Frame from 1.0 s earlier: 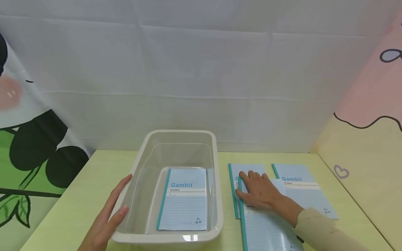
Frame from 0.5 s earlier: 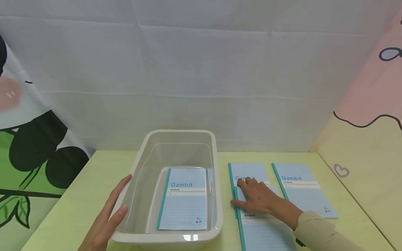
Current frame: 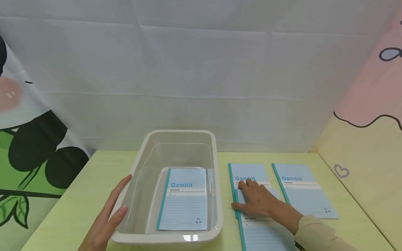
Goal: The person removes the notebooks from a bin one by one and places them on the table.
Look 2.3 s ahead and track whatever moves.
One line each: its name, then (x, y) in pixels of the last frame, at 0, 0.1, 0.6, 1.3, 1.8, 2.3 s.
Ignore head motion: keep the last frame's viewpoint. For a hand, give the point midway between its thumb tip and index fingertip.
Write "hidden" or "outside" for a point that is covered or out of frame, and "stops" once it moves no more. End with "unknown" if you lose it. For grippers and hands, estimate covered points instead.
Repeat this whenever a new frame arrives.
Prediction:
right hand: (229, 196) (229, 195) (227, 168) (193, 132) (166, 118) (153, 117)

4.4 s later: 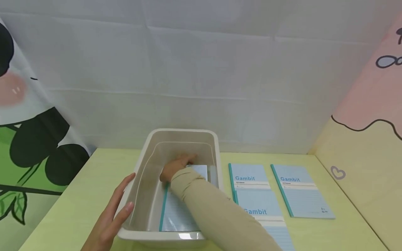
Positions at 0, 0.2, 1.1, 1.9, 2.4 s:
light blue Gambit notebook: (185, 197) (184, 195) hidden (183, 161) (193, 155)

